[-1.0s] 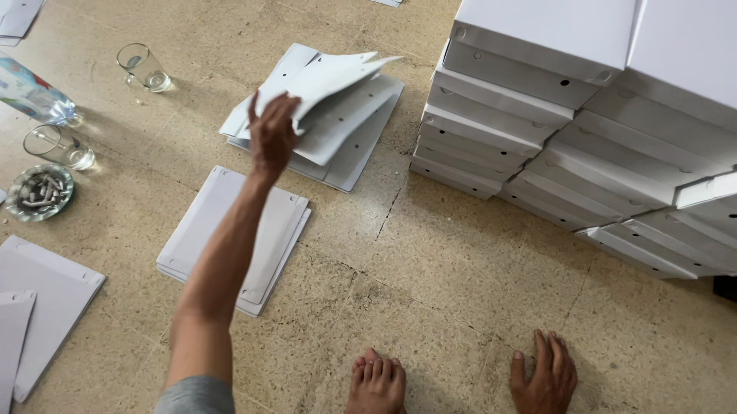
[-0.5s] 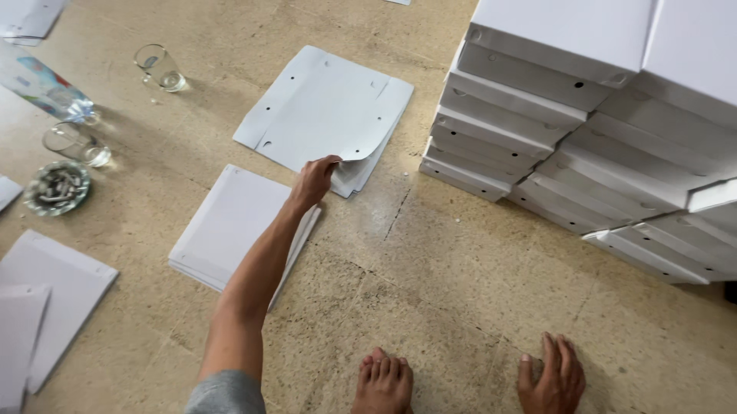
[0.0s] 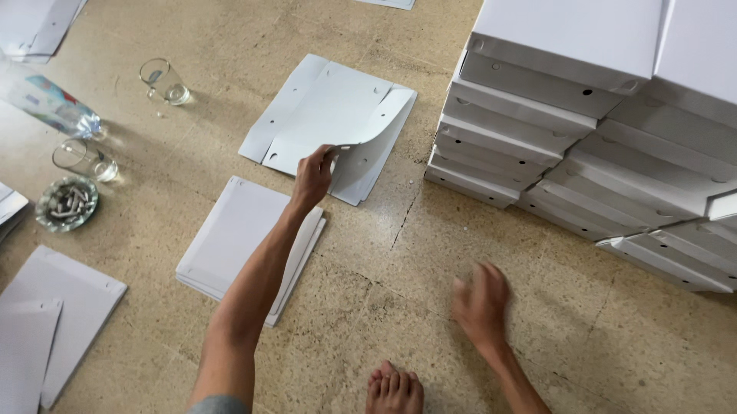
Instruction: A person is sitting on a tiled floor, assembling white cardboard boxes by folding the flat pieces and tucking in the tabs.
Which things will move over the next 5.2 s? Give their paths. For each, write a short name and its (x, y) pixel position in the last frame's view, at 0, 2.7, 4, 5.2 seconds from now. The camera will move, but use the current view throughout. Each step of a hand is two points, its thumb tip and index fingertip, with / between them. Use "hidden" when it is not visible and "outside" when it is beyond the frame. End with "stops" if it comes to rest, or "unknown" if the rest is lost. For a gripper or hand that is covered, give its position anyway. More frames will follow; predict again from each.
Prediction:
white and grey cardboard box blank: (334, 118) (266, 142) (519, 356) (493, 346)
left hand: (331, 154)/(339, 150) (141, 111)/(165, 101) (561, 300)/(568, 278) (573, 331)/(572, 318)
right hand: (459, 278)/(468, 270) (373, 165)/(379, 146) (613, 370)/(600, 361) (596, 352)/(582, 342)

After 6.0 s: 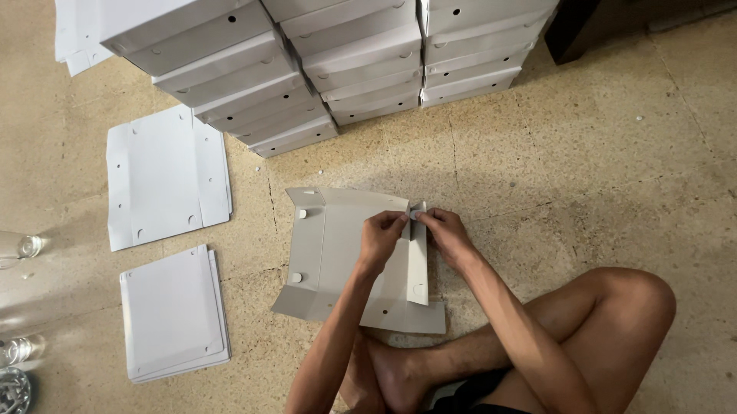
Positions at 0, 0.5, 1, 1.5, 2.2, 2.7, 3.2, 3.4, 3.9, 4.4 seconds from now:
white and grey cardboard box blank: (357, 260) (354, 257) (351, 254) (348, 252) (398, 211) (373, 209) (348, 208) (346, 210) (333, 211) (331, 212)
left hand: (406, 218)/(406, 215) (409, 220)/(410, 220) (406, 222)/(410, 213) (417, 217)/(410, 205) (431, 264)/(439, 269) (331, 279)/(349, 273) (396, 267)/(398, 267) (384, 258)/(385, 261) (368, 246)/(368, 250) (364, 245)/(367, 245)
right hand: (414, 213)/(421, 224) (407, 211)/(416, 223) (411, 213)/(403, 219) (417, 199)/(404, 210) (465, 170)/(470, 164) (453, 205)/(451, 200) (410, 233)/(413, 253) (407, 239)/(415, 249) (390, 247)/(392, 249) (369, 256)/(379, 246)

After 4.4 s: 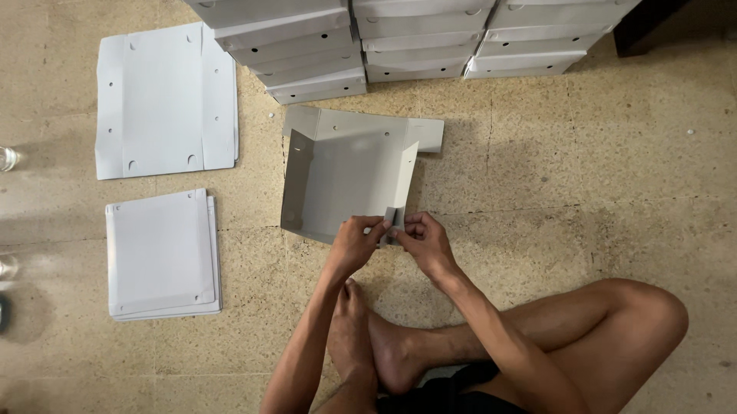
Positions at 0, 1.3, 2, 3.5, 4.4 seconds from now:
white and grey cardboard box blank: (355, 178) (377, 214) (385, 223) (364, 228) (361, 226)
left hand: (387, 220)/(387, 220) (422, 273)/(421, 257) (448, 166)/(457, 159) (419, 210)/(417, 208) (417, 208)/(418, 207)
right hand: (389, 232)/(400, 223) (428, 206)/(431, 213) (447, 204)/(447, 214) (424, 197)/(429, 213) (418, 201)/(425, 215)

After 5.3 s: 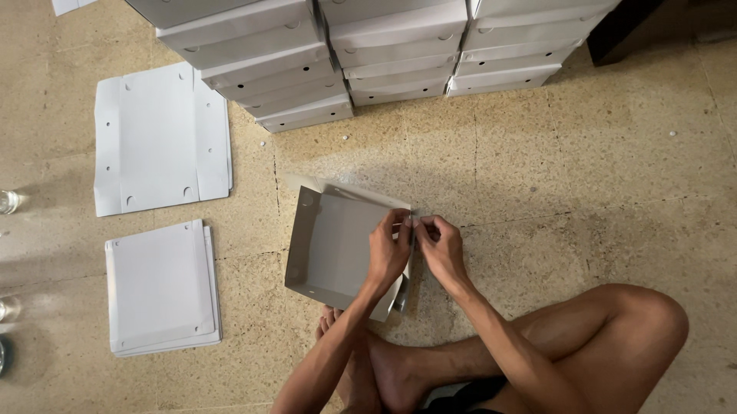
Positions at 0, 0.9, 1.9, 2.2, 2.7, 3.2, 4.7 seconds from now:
white and grey cardboard box blank: (348, 247) (354, 257) (350, 244) (352, 247) (348, 244) (336, 248) (373, 218)
left hand: (408, 219)/(410, 213) (406, 212)/(411, 210) (384, 291)/(380, 277) (400, 302)/(396, 287) (390, 289)/(391, 282) (388, 287)/(388, 280) (343, 280)/(346, 282)
right hand: (418, 220)/(413, 225) (416, 227)/(411, 229) (430, 236)/(428, 239) (410, 287)/(412, 291) (403, 289)/(405, 299) (396, 289)/(392, 286) (423, 273)/(422, 273)

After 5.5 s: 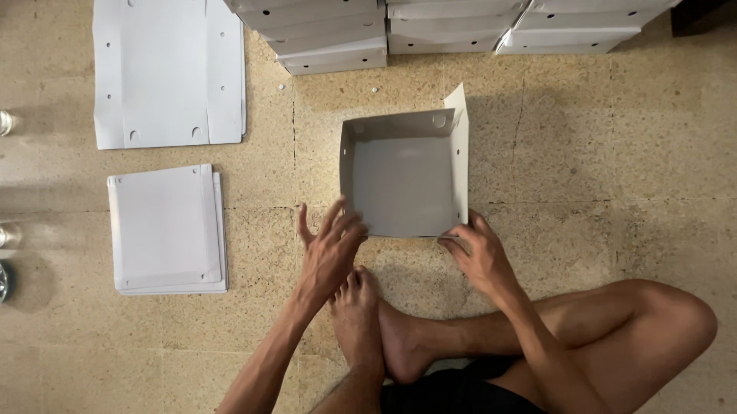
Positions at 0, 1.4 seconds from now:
white and grey cardboard box blank: (404, 173) (409, 193)
left hand: (365, 237)/(364, 234) (367, 260)/(360, 249)
right hand: (443, 242)/(446, 242) (465, 251)/(473, 244)

